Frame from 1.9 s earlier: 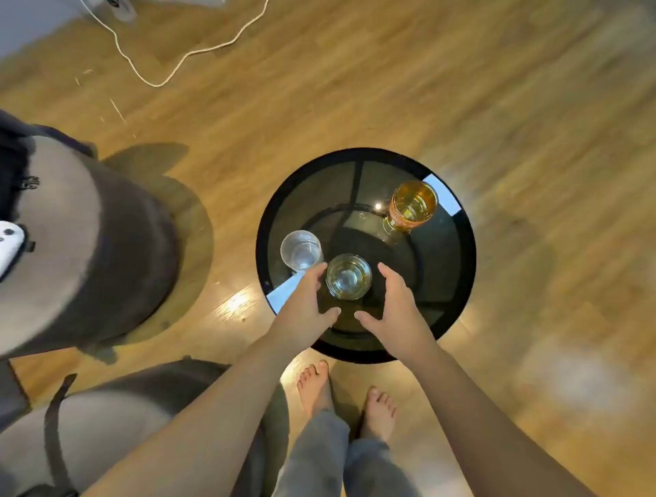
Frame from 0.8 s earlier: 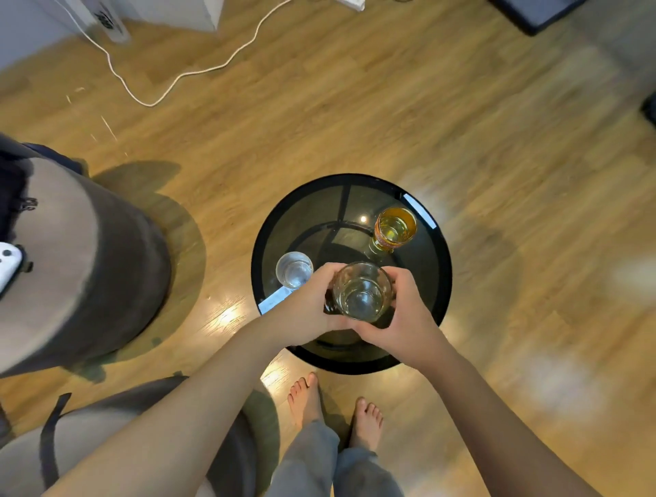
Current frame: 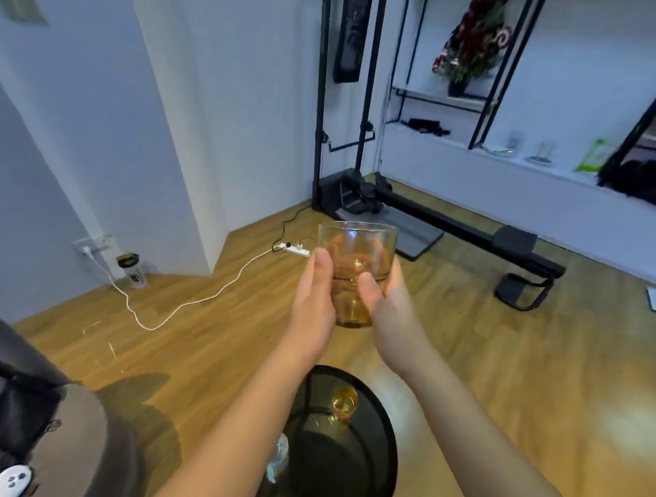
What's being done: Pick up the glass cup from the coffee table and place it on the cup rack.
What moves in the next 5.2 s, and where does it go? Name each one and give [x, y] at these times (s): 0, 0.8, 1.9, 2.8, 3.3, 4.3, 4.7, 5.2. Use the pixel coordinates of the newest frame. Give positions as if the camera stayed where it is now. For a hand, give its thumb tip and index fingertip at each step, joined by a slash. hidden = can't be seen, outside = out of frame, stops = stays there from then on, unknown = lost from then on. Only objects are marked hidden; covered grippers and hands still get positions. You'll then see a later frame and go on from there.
clear smoky glass cup: [355, 274] [409, 249] outside outside outside outside outside outside
left hand: [332, 256]/[357, 255] [406, 219]/[409, 221] outside outside outside outside outside outside
right hand: [351, 277]/[354, 244] [408, 249]/[413, 227] outside outside outside outside outside outside

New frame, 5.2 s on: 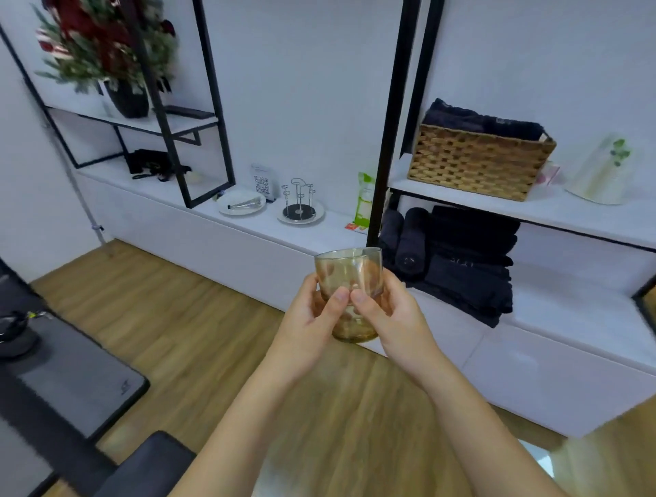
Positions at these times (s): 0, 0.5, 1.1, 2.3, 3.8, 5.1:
clear smoky glass cup: [351, 292] [321, 211] [287, 166] [294, 155] [303, 191] [304, 202]
left hand: [348, 288]/[346, 281] [317, 195]/[317, 195] [282, 153]/[283, 154] [287, 148]/[280, 148] [297, 189]/[302, 184] [299, 194]/[304, 191]
right hand: [350, 290]/[354, 268] [319, 202]/[322, 196] [284, 156]/[291, 152] [290, 157]/[300, 152] [299, 186]/[308, 182] [301, 201]/[310, 193]

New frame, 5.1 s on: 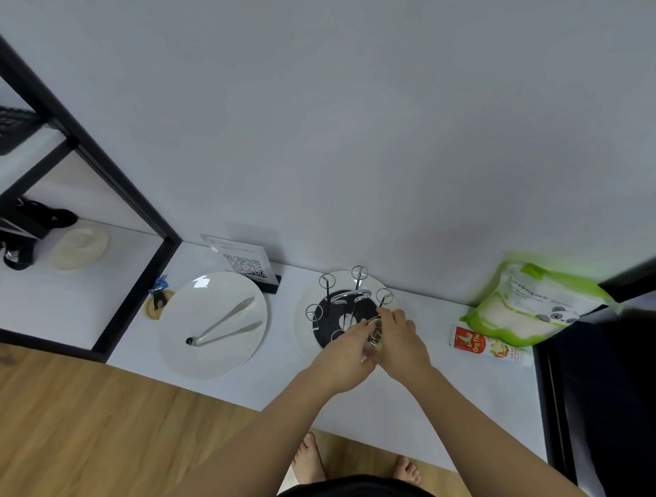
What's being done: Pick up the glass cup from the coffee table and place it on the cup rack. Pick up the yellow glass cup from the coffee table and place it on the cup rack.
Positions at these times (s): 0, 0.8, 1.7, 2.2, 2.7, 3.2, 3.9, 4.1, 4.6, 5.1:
left hand: [374, 357]/[375, 325] [360, 311]/[364, 293] [340, 269]/[363, 275] [474, 328]/[487, 361] outside unknown
right hand: [370, 349]/[380, 309] [373, 332]/[389, 305] [394, 288]/[385, 284] [553, 383]/[507, 377] unknown

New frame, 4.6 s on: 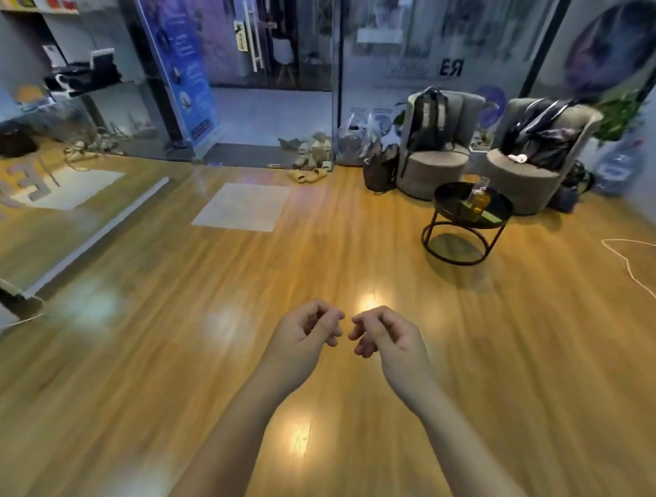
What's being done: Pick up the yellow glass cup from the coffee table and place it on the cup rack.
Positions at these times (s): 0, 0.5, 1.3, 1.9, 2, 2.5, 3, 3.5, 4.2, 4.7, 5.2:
yellow glass cup with brown band: [480, 203] [480, 203] [480, 203] [480, 203] [480, 203] [480, 203] [480, 203] [480, 203] [483, 199] [510, 155] [555, 89]
left hand: [337, 310]/[344, 322] [390, 185]/[391, 201] [471, 140]/[473, 148] [499, 134]/[500, 136] [501, 132]/[502, 135] [497, 147]/[496, 147] [490, 170]/[486, 168] [481, 199]/[479, 193] [483, 198]/[486, 193] [509, 155]/[511, 151] [559, 78]/[557, 85]
right hand: [366, 316]/[353, 327] [407, 199]/[398, 206] [487, 149]/[480, 152] [510, 141]/[508, 141] [511, 139]/[509, 139] [508, 150]/[512, 150] [499, 176]/[506, 177] [485, 200]/[496, 199] [480, 199]/[489, 199] [507, 156]/[517, 153] [555, 86]/[562, 87]

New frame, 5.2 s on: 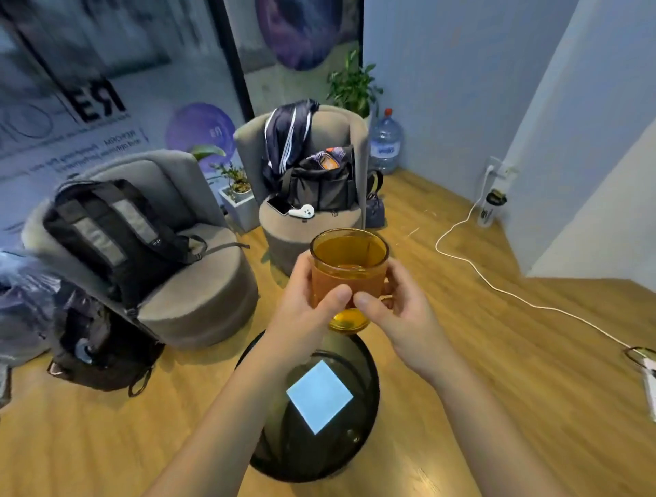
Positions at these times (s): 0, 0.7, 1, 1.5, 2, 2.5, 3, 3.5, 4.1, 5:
yellow glass cup with brown band: [350, 278] [421, 266] [482, 281] outside hidden hidden hidden hidden hidden hidden
left hand: [356, 283]/[340, 246] [447, 263]/[405, 215] [527, 283]/[467, 217] outside unknown
right hand: [351, 291]/[363, 254] [442, 268]/[437, 231] [523, 285]/[505, 234] outside unknown

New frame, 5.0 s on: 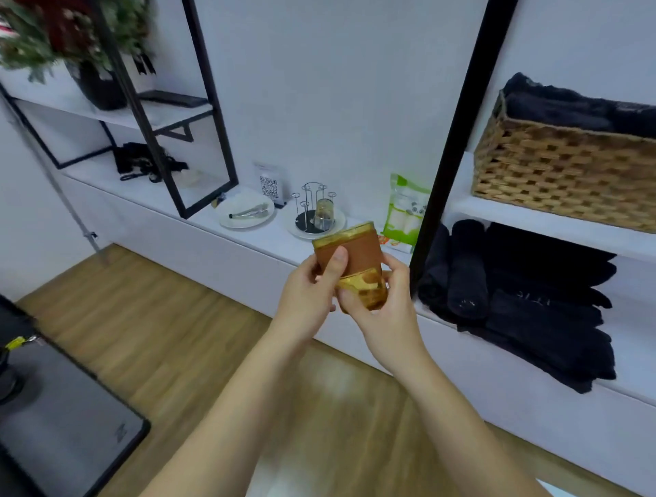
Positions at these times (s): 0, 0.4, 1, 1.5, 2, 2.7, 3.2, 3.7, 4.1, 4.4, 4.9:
yellow glass cup with brown band: [352, 266] [326, 195] [307, 165] [293, 166] [291, 180] [292, 194] [295, 204] stops
left hand: [342, 245]/[350, 259] [316, 183]/[301, 201] [298, 158]/[288, 169] [283, 163]/[284, 156] [281, 177]/[284, 174] [284, 193]/[291, 189] [286, 198]/[292, 195] [287, 199]/[293, 199] [287, 186]/[291, 188] [294, 174]/[298, 175] [310, 160]/[315, 160]
right hand: [338, 291]/[376, 253] [320, 213]/[343, 191] [305, 175]/[319, 160] [288, 170]/[301, 162] [284, 180]/[298, 172] [286, 196]/[295, 188] [289, 209]/[300, 203] [288, 203]/[299, 194] [292, 196]/[301, 183] [297, 188]/[309, 176] [306, 172]/[319, 163]

